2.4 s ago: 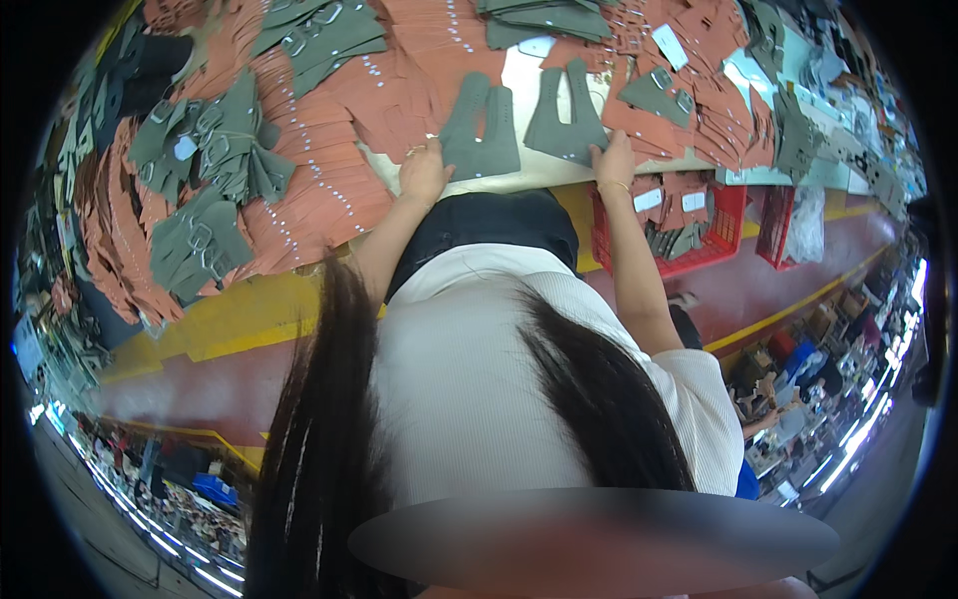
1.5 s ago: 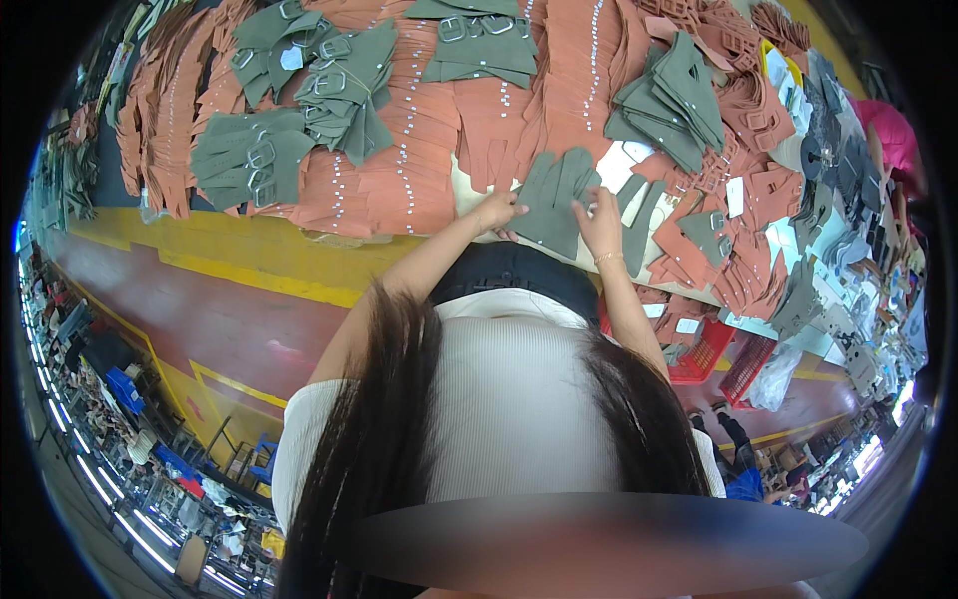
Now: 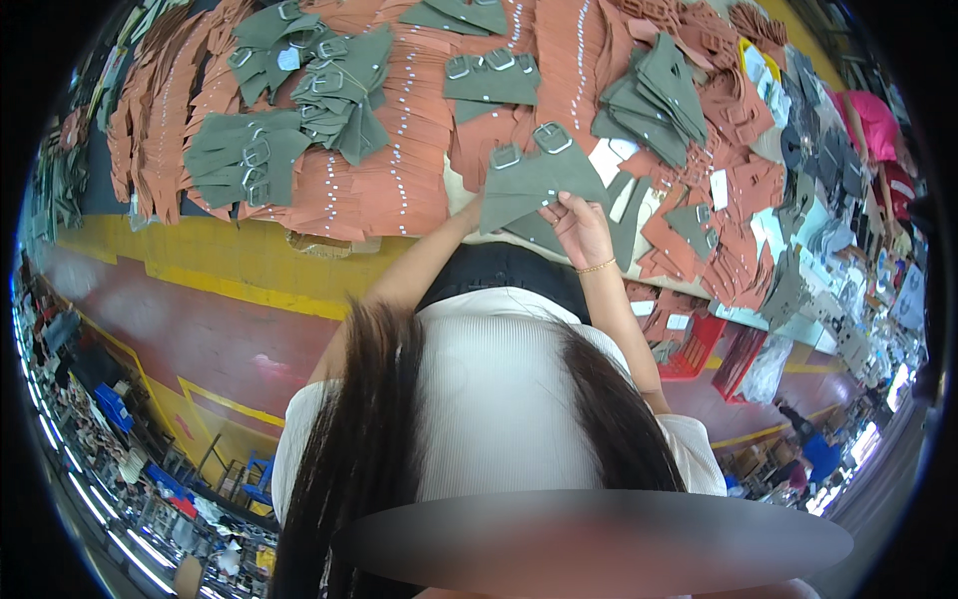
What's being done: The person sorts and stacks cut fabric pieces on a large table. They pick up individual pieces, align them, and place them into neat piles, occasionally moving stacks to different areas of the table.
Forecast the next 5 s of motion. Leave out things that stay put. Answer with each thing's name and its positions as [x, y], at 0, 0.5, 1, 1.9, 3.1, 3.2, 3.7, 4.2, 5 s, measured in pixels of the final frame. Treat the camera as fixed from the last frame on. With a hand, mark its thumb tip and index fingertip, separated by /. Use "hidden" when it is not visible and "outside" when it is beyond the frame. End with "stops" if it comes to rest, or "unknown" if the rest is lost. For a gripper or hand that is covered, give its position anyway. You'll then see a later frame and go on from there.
pair of green buckled pieces: [539, 177] [538, 210] [525, 215] [283, 157] [276, 145] [278, 145] [292, 153] stops
green slotted fabric piece: [542, 228] [545, 187] [525, 177] [248, 148] hidden hidden hidden hidden hidden
green slotted fabric piece: [623, 228] [623, 228] [623, 228] [623, 228] [623, 228] [623, 228] [623, 228] [623, 228] [617, 207]
tied bundle of green buckled pieces: [344, 93] [344, 93] [344, 93] [344, 93] [359, 35] stops
left hand: [516, 207]/[519, 190] [527, 211]/[522, 197] [512, 226]/[507, 188] [290, 177]/[281, 175] [302, 177]/[270, 191] [301, 178]/[273, 195] [310, 177]/[298, 194] [433, 198]/[421, 186] [508, 208]/[498, 197]
right hand: [567, 196]/[561, 196] [539, 234]/[530, 242] [619, 243]/[618, 244] [416, 116]/[423, 126] [395, 29]/[406, 42] [394, 29]/[408, 32] [492, 117]/[491, 107] [623, 238]/[641, 231] [623, 236]/[637, 236]

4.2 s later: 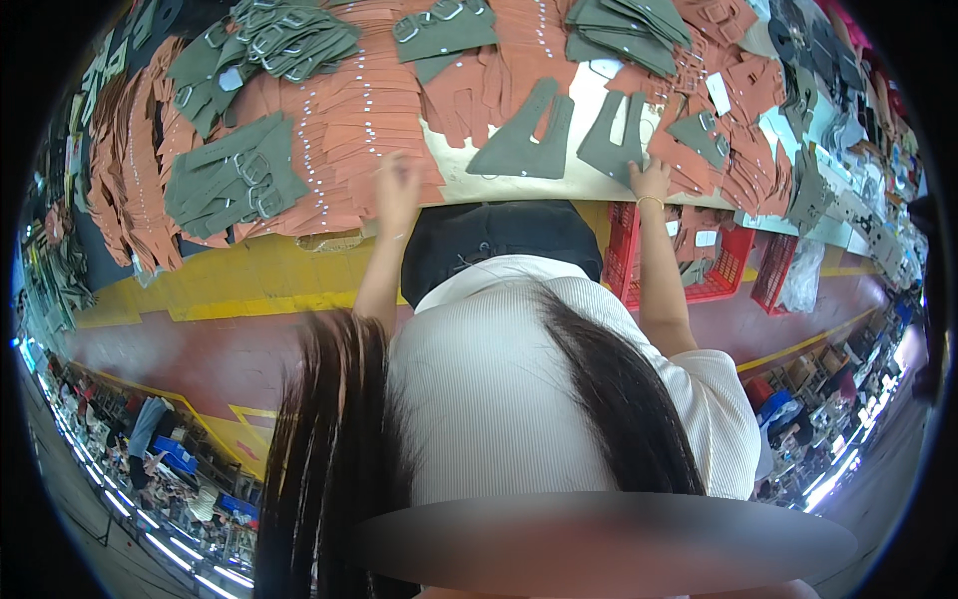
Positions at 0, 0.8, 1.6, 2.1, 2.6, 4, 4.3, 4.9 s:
pair of green buckled pieces: [446, 30] [446, 30] [446, 30] [497, 61] [524, 149] [282, 157] stops
green slotted fabric piece: [612, 145] [612, 129] [532, 149] [524, 160] [525, 132] [259, 163] hidden hidden
green slotted fabric piece: [527, 142] [530, 140] [520, 159] [513, 168] hidden hidden hidden hidden
left hand: [420, 165]/[405, 157] [502, 155]/[489, 147] [506, 156]/[500, 154] [499, 162]/[499, 160] [492, 142]/[503, 156] [303, 186]/[314, 193] [325, 197]/[336, 212] [463, 155]/[454, 153]
right hand: [630, 161]/[648, 151] [629, 159]/[643, 156] [474, 72]/[477, 74] [525, 85]/[508, 96] [543, 172]/[536, 181] [499, 106]/[506, 109] outside/[414, 4] outside

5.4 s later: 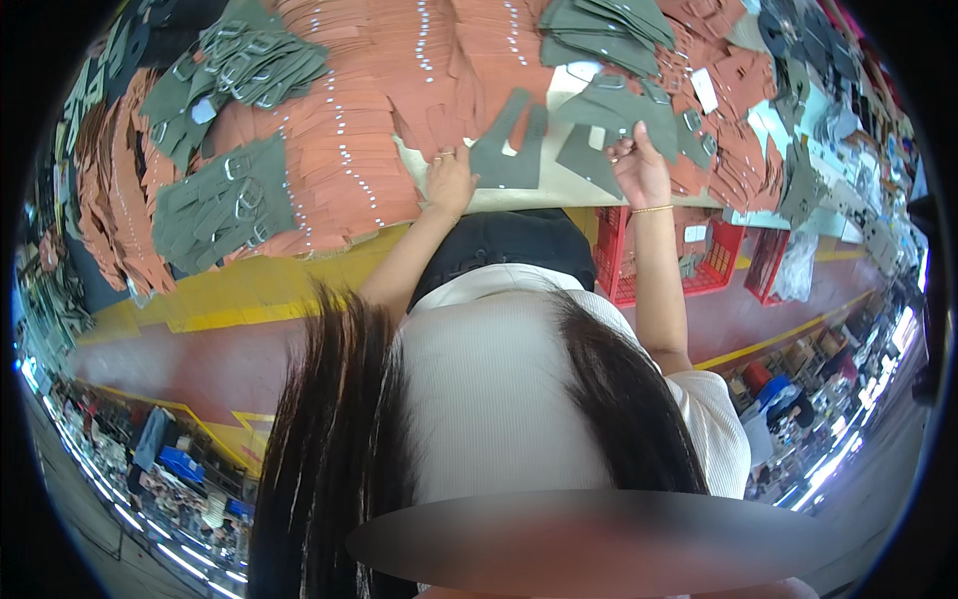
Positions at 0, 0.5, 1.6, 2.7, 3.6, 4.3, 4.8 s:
pair of green buckled pieces: [621, 111] [709, 150] [727, 174] [804, 214] [803, 210] [589, 134] [509, 137]
green slotted fabric piece: [507, 151] [519, 145] [588, 136] [690, 135] [701, 125] stops
green slotted fabric piece: [590, 157] [590, 157] [590, 157] [590, 157] [613, 159] [505, 151] [507, 133]
left hand: [475, 177]/[463, 153] [517, 166]/[509, 156] [555, 151]/[546, 135] [692, 138]/[689, 122] [573, 157]/[569, 142] [470, 165]/[461, 142] [482, 150]/[482, 140]
right hand: [641, 124]/[633, 132] [719, 171]/[713, 166] [732, 199]/[731, 188] [798, 243]/[805, 228] [802, 240]/[805, 226] [617, 148]/[600, 145] [523, 154]/[518, 172]

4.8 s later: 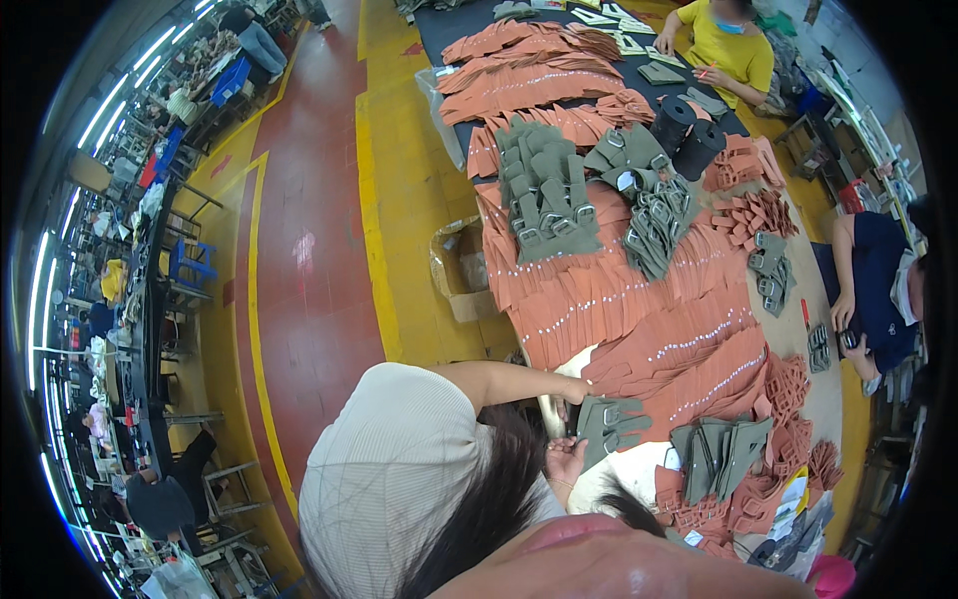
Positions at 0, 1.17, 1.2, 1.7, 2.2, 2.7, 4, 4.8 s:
pair of green buckled pieces: [605, 425] [597, 417] [594, 413] [580, 339] [563, 311] [577, 300] [574, 217] [561, 242]
green slotted fabric piece: [618, 424] [617, 394] [611, 386] [575, 299] [552, 273] [565, 259] [556, 178] [557, 205]
left hand: [590, 408]/[594, 405] [576, 425]/[597, 410] [571, 421]/[595, 406] [557, 355]/[574, 334] [545, 329]/[558, 298] [557, 317]/[569, 288] [548, 232]/[552, 212] [541, 252]/[530, 261]
right hand: [590, 440]/[575, 440] [595, 447]/[583, 437] [592, 443]/[582, 433] [590, 406]/[581, 398] [590, 404]/[582, 397] [601, 410]/[596, 403] [607, 412]/[602, 407] [587, 399]/[582, 396]

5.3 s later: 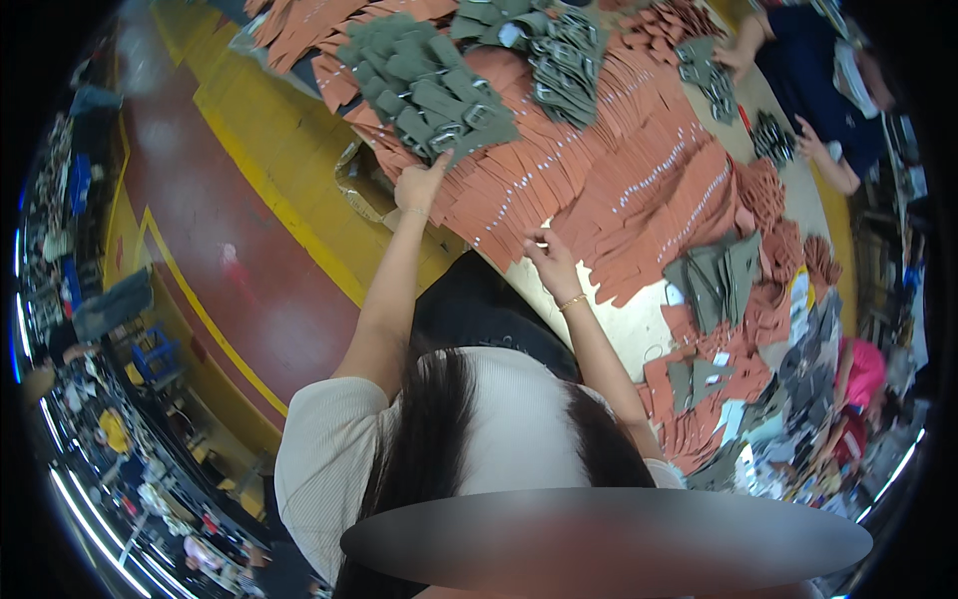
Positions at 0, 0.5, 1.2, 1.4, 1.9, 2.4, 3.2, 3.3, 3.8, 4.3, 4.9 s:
left hand: [452, 152]/[433, 180] [383, 161]/[384, 168] [355, 78]/[367, 79] [357, 79]/[368, 88] [365, 71]/[371, 92] [374, 56]/[392, 77] [328, 38]/[370, 58] [323, 38]/[367, 61] [347, 24]/[375, 54] [388, 9]/[402, 40] [390, 48]/[398, 78]
right hand: [526, 244]/[527, 232] [448, 151]/[488, 139] [449, 144]/[485, 141] [464, 143]/[478, 139] [493, 135]/[472, 143] [494, 125]/[474, 138] [470, 126]/[476, 136] [467, 126]/[477, 140] [468, 118]/[471, 131] [460, 130]/[473, 145] [471, 121]/[467, 154]

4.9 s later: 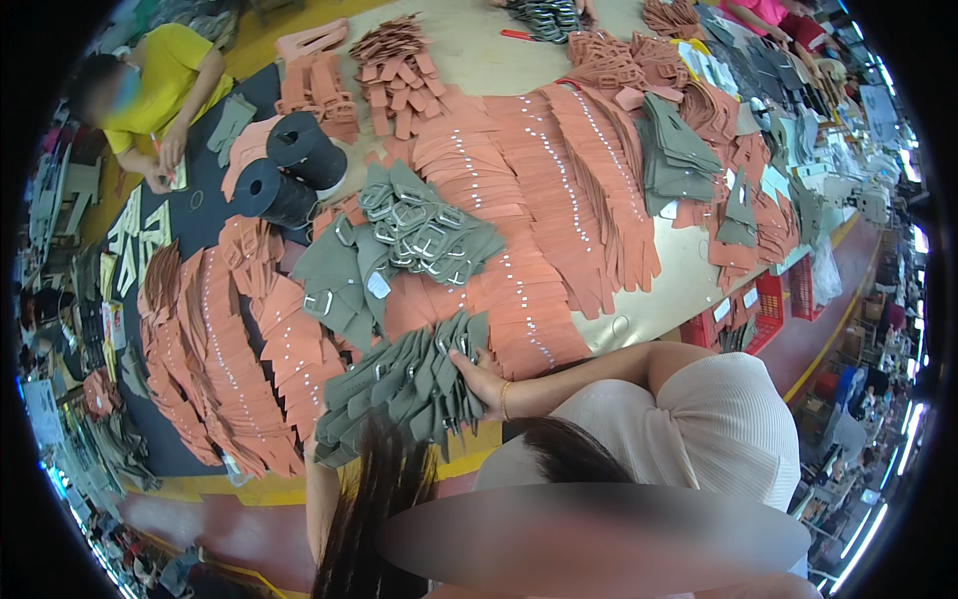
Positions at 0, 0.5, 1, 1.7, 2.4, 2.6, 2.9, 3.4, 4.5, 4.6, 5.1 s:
large stack of green buckled pieces: [404, 386] [457, 422] [598, 355] [748, 290] [743, 271] [753, 283] [736, 278] [732, 181] outside [524, 0] outside
stack of orange buckled pieces: hidden hidden hidden hidden hidden hidden hidden hidden outside outside [369, 82]
left hand: [341, 396]/[370, 390] [395, 443]/[420, 427] [548, 378]/[548, 346] [711, 255]/[700, 251] [685, 244]/[694, 241] [698, 252]/[707, 253] [707, 245]/[709, 253] [666, 124]/[684, 145] outside [441, 16]/[449, 19] [362, 56]/[353, 35]
right hand: [450, 351]/[469, 352] [489, 357]/[467, 364] [582, 279]/[533, 286] unknown

